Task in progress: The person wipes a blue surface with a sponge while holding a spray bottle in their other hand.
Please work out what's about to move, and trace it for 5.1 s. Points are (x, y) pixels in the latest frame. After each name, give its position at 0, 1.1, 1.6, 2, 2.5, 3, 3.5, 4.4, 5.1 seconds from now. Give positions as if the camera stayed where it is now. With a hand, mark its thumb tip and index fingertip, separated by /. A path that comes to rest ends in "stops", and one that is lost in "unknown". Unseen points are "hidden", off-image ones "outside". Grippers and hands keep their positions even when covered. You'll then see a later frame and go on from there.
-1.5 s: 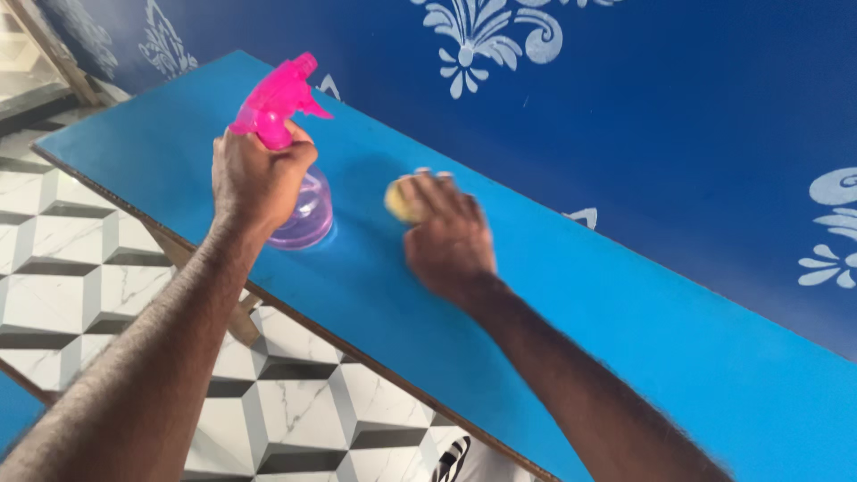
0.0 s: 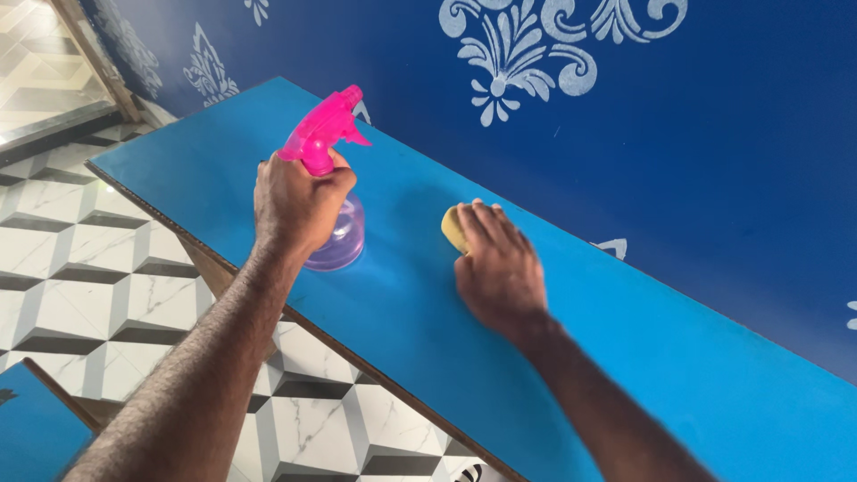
yellow sponge: (463, 230) (438, 236) (497, 214) (533, 216) (446, 279) (429, 251) (529, 223) (417, 328) (395, 233)
right hand: (476, 256)/(473, 206) (450, 265)/(441, 219) (498, 236)/(508, 190) (532, 236)/(538, 193) (468, 313)/(459, 252) (448, 286)/(442, 234) (528, 239)/(542, 198) (424, 367)/(413, 310) (408, 257)/(396, 217)

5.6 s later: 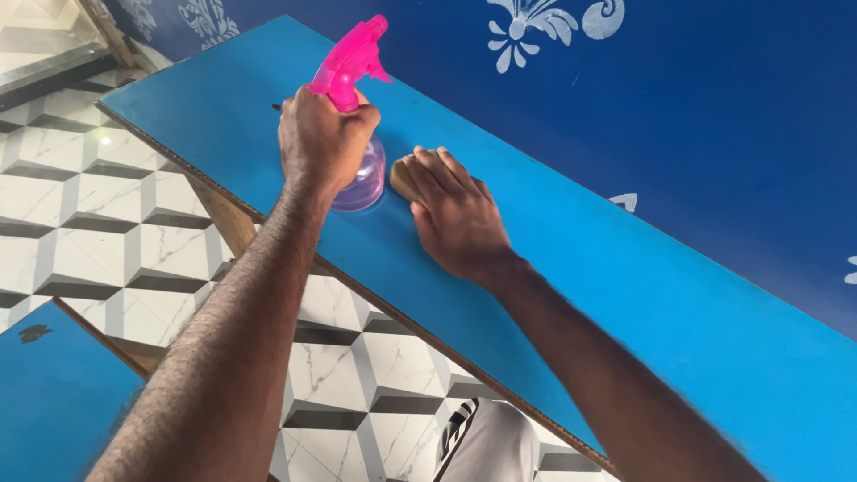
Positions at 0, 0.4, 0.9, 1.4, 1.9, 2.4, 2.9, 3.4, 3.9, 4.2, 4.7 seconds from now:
spray bottle with pink trigger head: (349, 122) (351, 116) (351, 112) (357, 104) (362, 101) (365, 105) (360, 112) (360, 117) (362, 115) (357, 115) (363, 109)
yellow sponge: (411, 179) (552, 159) (662, 206) (696, 234) (505, 220) (663, 221) (573, 191) (481, 212) (523, 164) (413, 219) (621, 192)
left hand: (363, 110)/(363, 116) (364, 106)/(365, 115) (366, 102)/(365, 100) (368, 95)/(369, 89) (372, 97)/(376, 97) (371, 100)/(373, 101) (371, 101)/(377, 98) (370, 108)/(370, 115) (373, 110)/(375, 114) (367, 107)/(367, 121) (372, 101)/(374, 107)
right hand: (423, 209)/(413, 161) (546, 175)/(558, 133) (647, 220)/(669, 177) (690, 259)/(710, 220) (502, 252)/(512, 199) (645, 239)/(690, 202) (575, 214)/(589, 168) (484, 236)/(494, 190) (520, 182)/(533, 141) (414, 257)/(413, 200) (614, 207)/(632, 170)

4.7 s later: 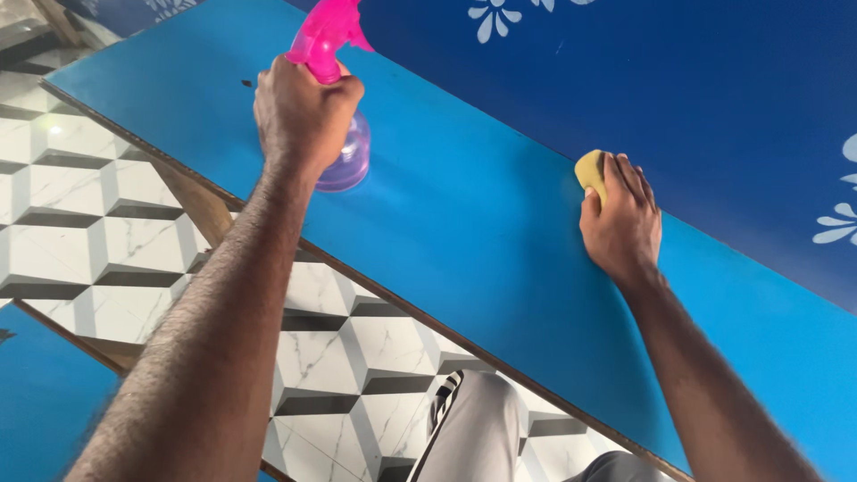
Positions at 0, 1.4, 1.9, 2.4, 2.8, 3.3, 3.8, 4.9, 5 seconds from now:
yellow sponge: (595, 177) (715, 246) (638, 202) (565, 201) (621, 208) (488, 195) (538, 172) (443, 207) (506, 204)
left hand: (341, 84)/(344, 91) (345, 83)/(339, 89) (339, 81)/(350, 81) (345, 84)/(348, 79) (345, 87)/(348, 82) (345, 93)/(349, 97) (351, 100)/(355, 99) (357, 90)/(357, 94) (352, 92)/(354, 98)
right hand: (588, 191)/(605, 154) (699, 251)/(731, 232) (639, 225)/(655, 188) (564, 222)/(585, 185) (623, 232)/(641, 189) (497, 221)/(512, 175) (537, 193)/(556, 148) (459, 236)/(455, 184) (513, 237)/(518, 195)

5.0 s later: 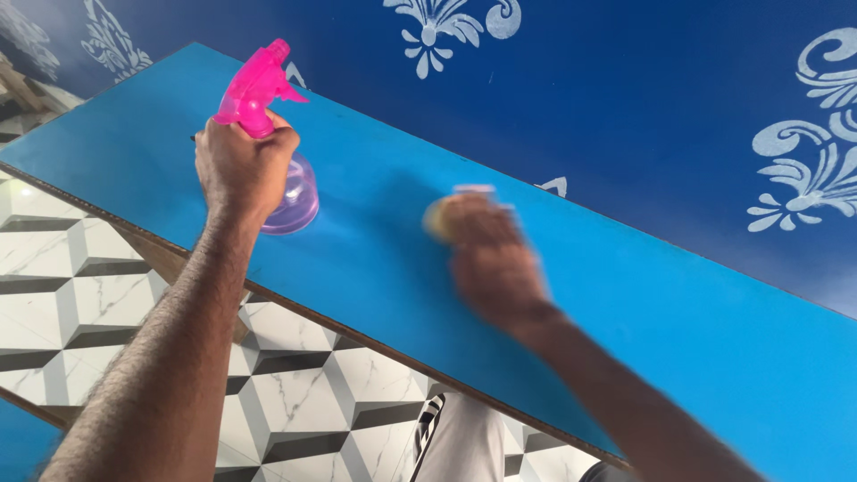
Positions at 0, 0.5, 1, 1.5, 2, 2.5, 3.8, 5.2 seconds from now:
yellow sponge: (449, 222) (549, 203) (717, 264) (473, 221) (637, 220) (602, 232) (425, 264) (665, 252)
right hand: (460, 253)/(458, 212) (542, 224)/(566, 185) (710, 282)/(735, 253) (469, 242)/(482, 197) (630, 229)/(653, 196) (607, 250)/(607, 212) (430, 295)/(425, 247) (667, 271)/(684, 239)

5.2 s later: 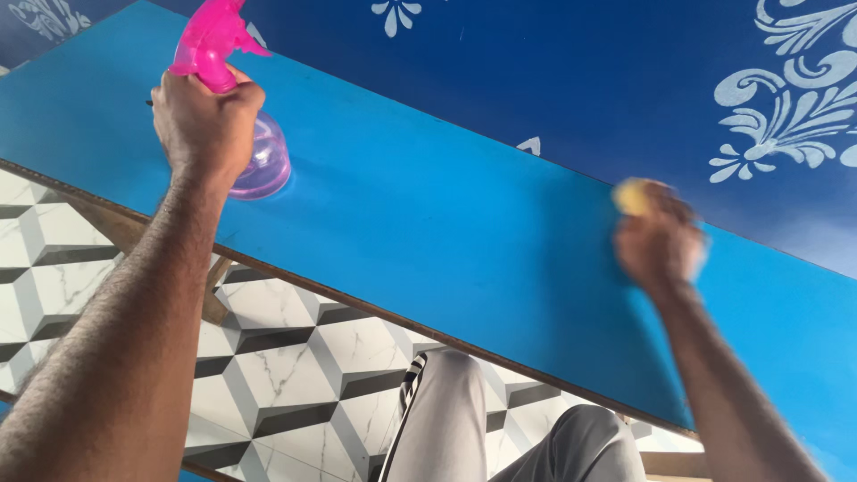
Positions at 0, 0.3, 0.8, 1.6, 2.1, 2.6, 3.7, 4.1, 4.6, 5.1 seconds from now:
yellow sponge: (635, 201) (624, 189) (578, 185) (485, 194) (506, 146) (406, 235) (465, 178) (610, 186) (475, 183) (453, 177)
left hand: (243, 98)/(248, 99) (238, 88)/(240, 94) (239, 81)/(241, 76) (240, 93)/(242, 107) (243, 98)/(249, 102) (241, 102)/(248, 101) (246, 95)/(247, 109) (243, 100)/(249, 97) (241, 100)/(248, 104) (242, 102)/(249, 104)
right hand: (637, 220)/(653, 187) (616, 210)/(639, 181) (577, 204)/(584, 163) (473, 189)/(493, 139) (504, 156)/(507, 119) (407, 253)/(394, 205) (460, 194)/(466, 154) (595, 192)/(614, 159) (466, 190)/(472, 154) (454, 177)/(455, 148)

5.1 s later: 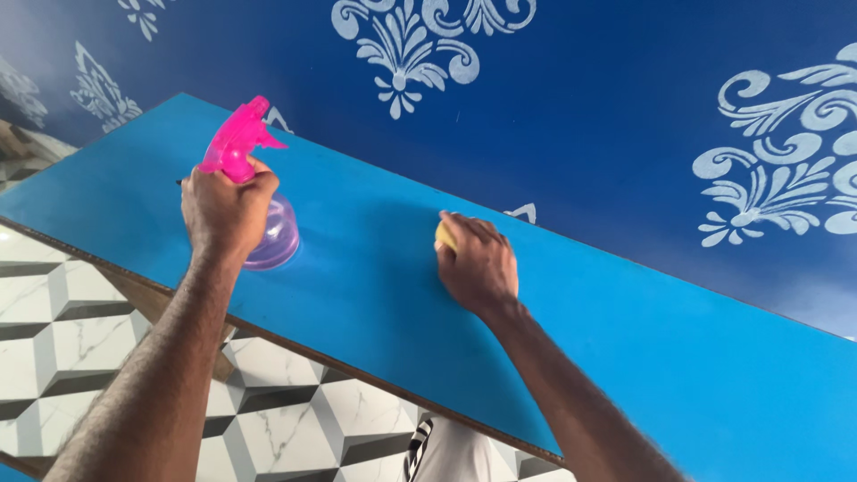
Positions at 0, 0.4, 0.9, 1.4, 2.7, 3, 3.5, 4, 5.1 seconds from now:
spray bottle with pink trigger head: (254, 189) (254, 189) (219, 233) (186, 300) (213, 375) (198, 366) (179, 342) (167, 327) (167, 287)
yellow sponge: (451, 238) (476, 208) (474, 213) (472, 191) (420, 207) (417, 203) (417, 195) (416, 196) (426, 190)
left hand: (262, 178)/(268, 179) (261, 174)/(266, 164) (249, 216)/(250, 170) (189, 273)/(182, 246) (213, 316)/(229, 318) (200, 305)/(215, 311) (185, 289)/(197, 298) (164, 259)/(180, 270) (152, 240)/(163, 221)
right hand: (452, 239)/(453, 212) (466, 218)/(477, 189) (465, 215)/(473, 193) (464, 200)/(475, 176) (414, 212)/(417, 185) (412, 212)/(415, 183) (413, 205)/(416, 178) (413, 207)/(416, 180) (420, 201)/(426, 172)

